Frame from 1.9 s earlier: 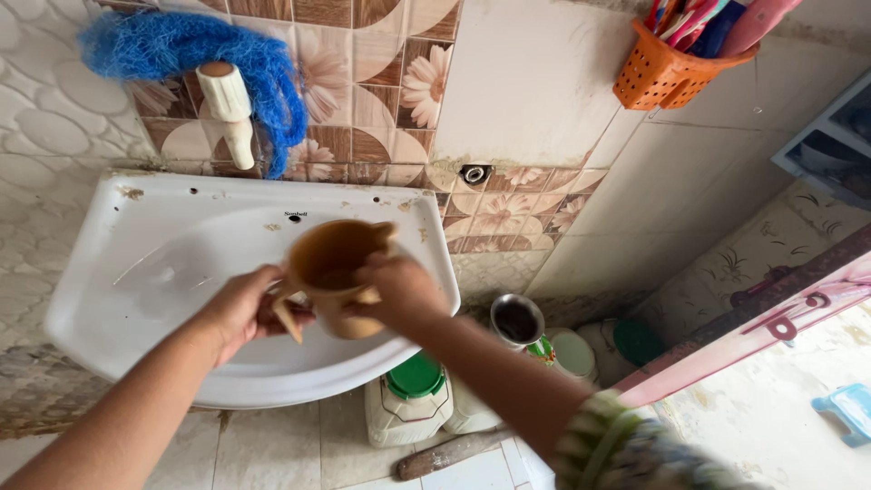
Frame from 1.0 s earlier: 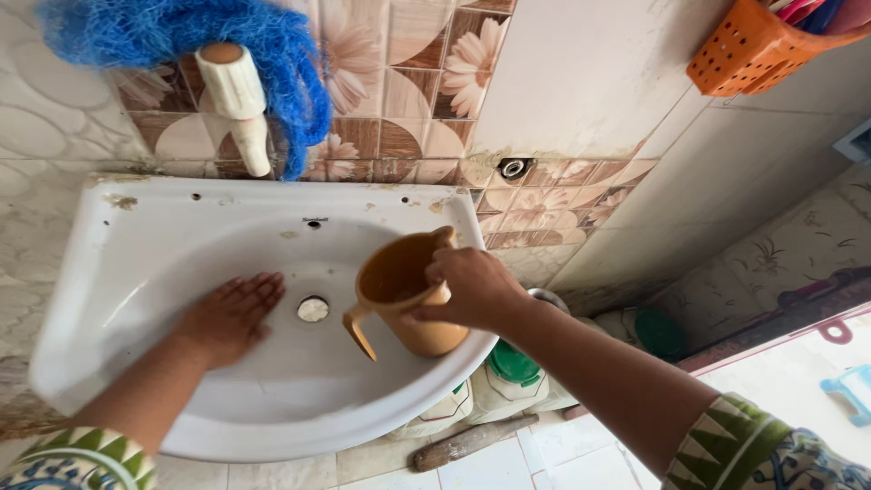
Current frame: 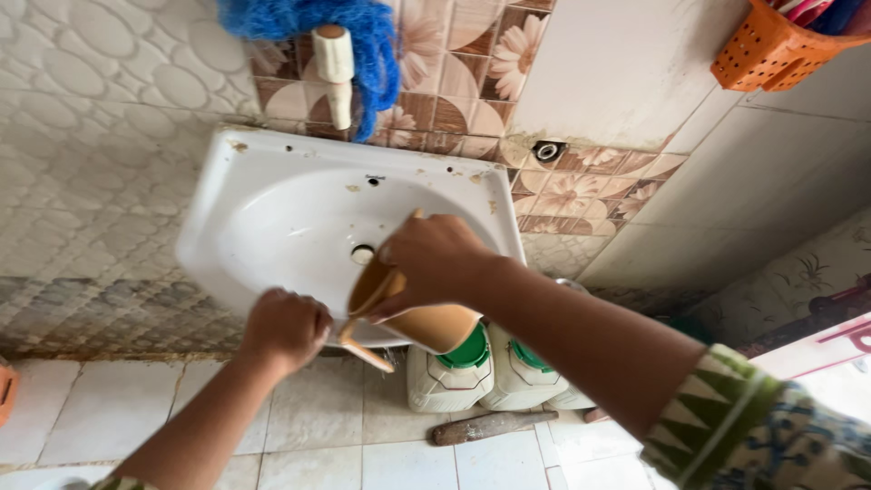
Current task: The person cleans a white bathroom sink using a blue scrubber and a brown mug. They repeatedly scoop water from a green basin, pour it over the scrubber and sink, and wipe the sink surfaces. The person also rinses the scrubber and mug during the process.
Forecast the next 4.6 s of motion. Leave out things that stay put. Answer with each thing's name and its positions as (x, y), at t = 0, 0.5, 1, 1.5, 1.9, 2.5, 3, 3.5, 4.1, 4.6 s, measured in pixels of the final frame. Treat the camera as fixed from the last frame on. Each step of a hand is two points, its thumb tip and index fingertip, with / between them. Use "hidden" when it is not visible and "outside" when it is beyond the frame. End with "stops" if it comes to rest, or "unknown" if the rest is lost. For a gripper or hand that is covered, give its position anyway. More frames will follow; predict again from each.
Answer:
brown plastic mug: (411, 302) (393, 306) (335, 331) (531, 325) (611, 339) (602, 306) (657, 331) (652, 317) (617, 265) (587, 242)
left hand: (334, 310)/(314, 342) (285, 299)/(181, 302) (269, 287)/(267, 293) (424, 308)/(420, 315) (478, 327)/(450, 297) (519, 306)/(479, 252) (512, 294)/(515, 244) (529, 281)/(529, 238) (523, 227)/(518, 225) (519, 230)/(528, 207)
right hand: (377, 330)/(400, 277) (371, 367)/(420, 311) (309, 377)/(361, 322) (507, 375)/(544, 325) (597, 372)/(625, 328) (582, 327)/(603, 292) (641, 340)/(664, 321) (648, 334)/(670, 309) (595, 272)/(619, 254) (555, 239)/(586, 219)

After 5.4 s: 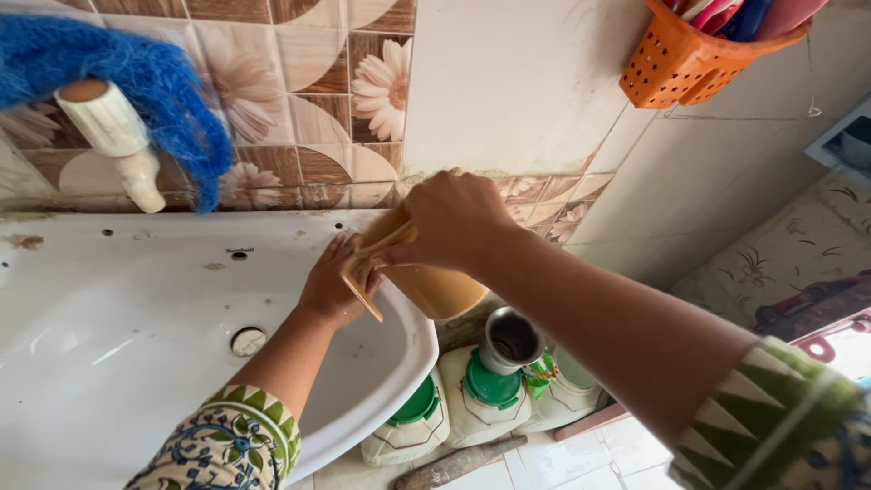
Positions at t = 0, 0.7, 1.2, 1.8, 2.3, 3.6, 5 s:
brown plastic mug: (422, 265) (391, 278) (339, 244) (356, 294) (253, 330) (66, 386) outside
left hand: (375, 275)/(375, 240) (260, 252)/(257, 239) (252, 218)/(268, 243) (300, 285)/(302, 268) (192, 348)/(163, 280) (24, 432)/outside outside
right hand: (378, 275)/(435, 235) (331, 283)/(391, 240) (350, 280)/(375, 254) (302, 310)/(303, 291) (314, 329)/(318, 338) (315, 399)/(330, 405) (261, 473)/(320, 417)

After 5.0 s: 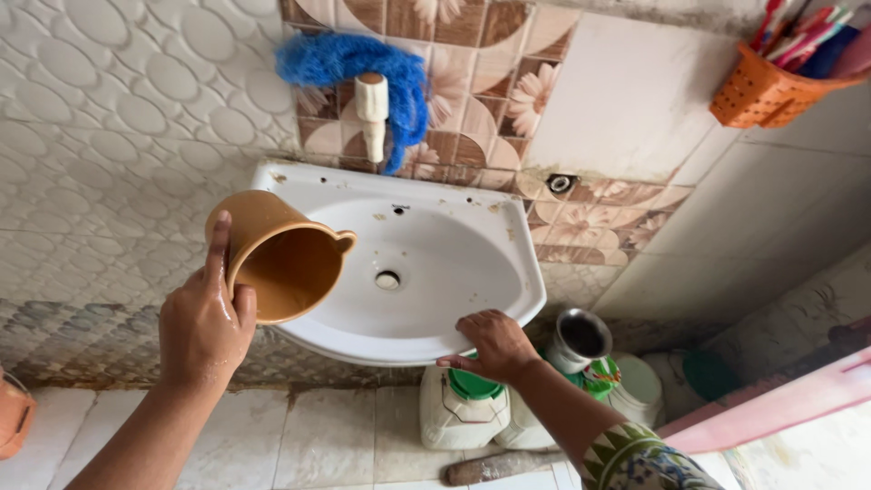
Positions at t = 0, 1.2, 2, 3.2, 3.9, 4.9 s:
brown plastic mug: (276, 256) (260, 152) (321, 251) (703, 291) outside outside
left hand: (240, 287)/(216, 215) (245, 194)/(245, 119) (295, 282)/(310, 214) (656, 298)/(689, 228) outside/(861, 452) outside
right hand: (437, 365)/(470, 340) (269, 226)/(267, 192) (373, 356)/(370, 318) (741, 388)/(798, 304) outside outside

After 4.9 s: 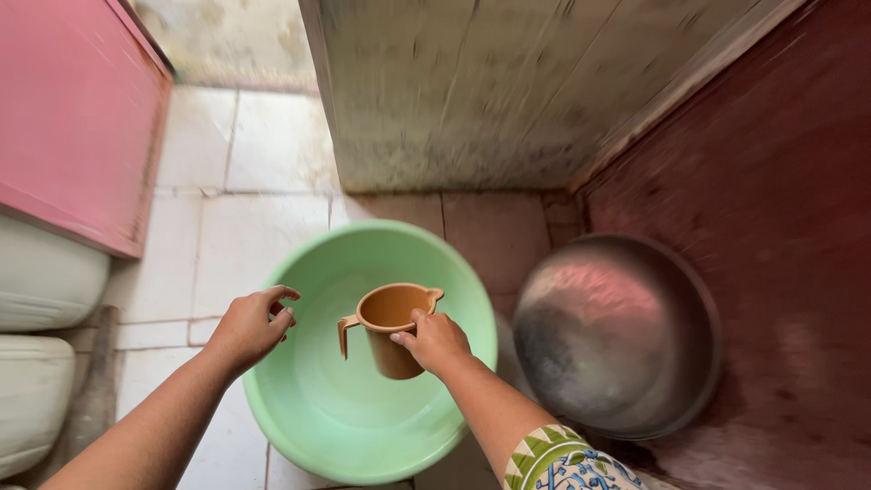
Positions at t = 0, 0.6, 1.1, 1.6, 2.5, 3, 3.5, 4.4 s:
brown plastic mug: (396, 328) (396, 357) (393, 313) (278, 226) hidden hidden hidden hidden
left hand: (286, 314)/(295, 299) (337, 329)/(348, 322) (317, 328)/(329, 320) (171, 248)/(201, 211) unknown
right hand: (394, 338)/(417, 330) (399, 336)/(414, 339) (393, 335)/(409, 323) (306, 277)/(324, 226) unknown

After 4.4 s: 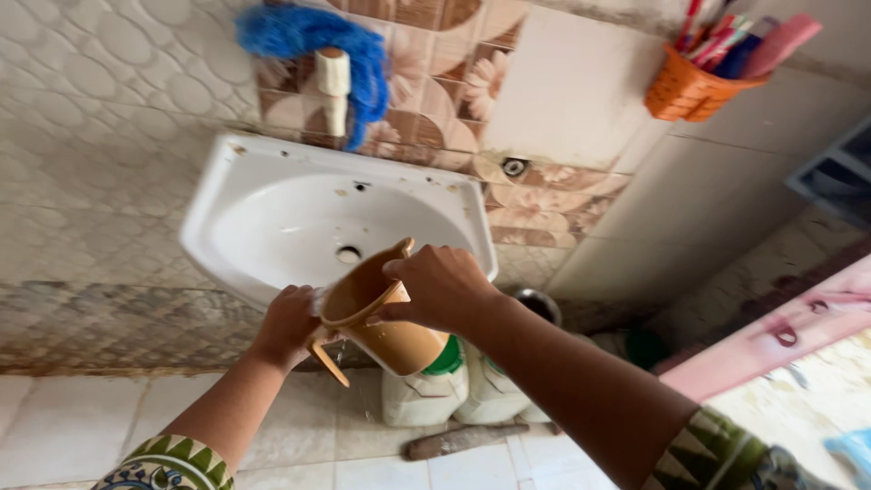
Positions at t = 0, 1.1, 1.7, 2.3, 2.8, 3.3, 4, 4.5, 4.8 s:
brown plastic mug: (385, 310) (376, 280) (610, 363) (628, 335) (529, 273) (551, 298) (576, 333) (567, 348) (505, 342)
left hand: (342, 324)/(331, 314) (268, 273)/(249, 284) (453, 306)/(437, 268) (439, 284)/(449, 238) (463, 293)/(481, 255) (460, 296)/(470, 241) (457, 292)/(468, 239) (430, 320)/(429, 284) (410, 318)/(416, 288)
right hand: (380, 323)/(395, 279) (395, 307)/(413, 277) (619, 383)/(626, 363) (628, 348)/(637, 333) (526, 290)/(534, 269) (535, 302)/(539, 287) (574, 352)/(583, 338) (557, 359)/(571, 341) (509, 358)/(524, 337)

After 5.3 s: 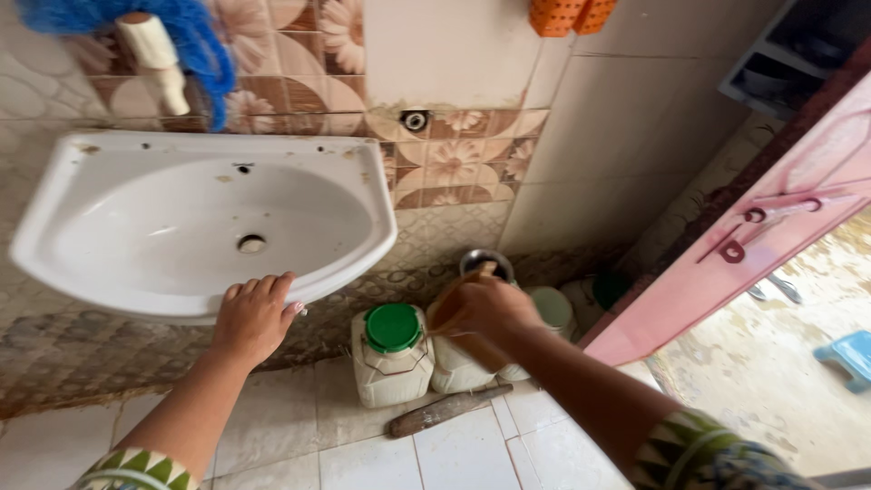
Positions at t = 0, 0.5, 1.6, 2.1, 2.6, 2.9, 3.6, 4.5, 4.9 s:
brown plastic mug: (467, 321) (368, 327) (88, 469) (92, 301) (142, 275) (125, 284) (92, 160) (103, 163) (138, 196)
left hand: (295, 306)/(289, 276) (253, 319)/(258, 283) (65, 369)/(87, 360) (84, 281)/(94, 276) (24, 275)/(26, 255) (43, 263)/(17, 224) (98, 239)/(51, 182) (99, 243)/(52, 184) (106, 244)/(59, 184)
right hand: (449, 333)/(477, 313) (375, 352)/(396, 319) (47, 434)/(113, 396) (70, 305)/(109, 250) (152, 284)/(170, 225) (110, 270)/(121, 222) (82, 176)/(120, 140) (92, 178)/(137, 145) (103, 210)/(146, 169)

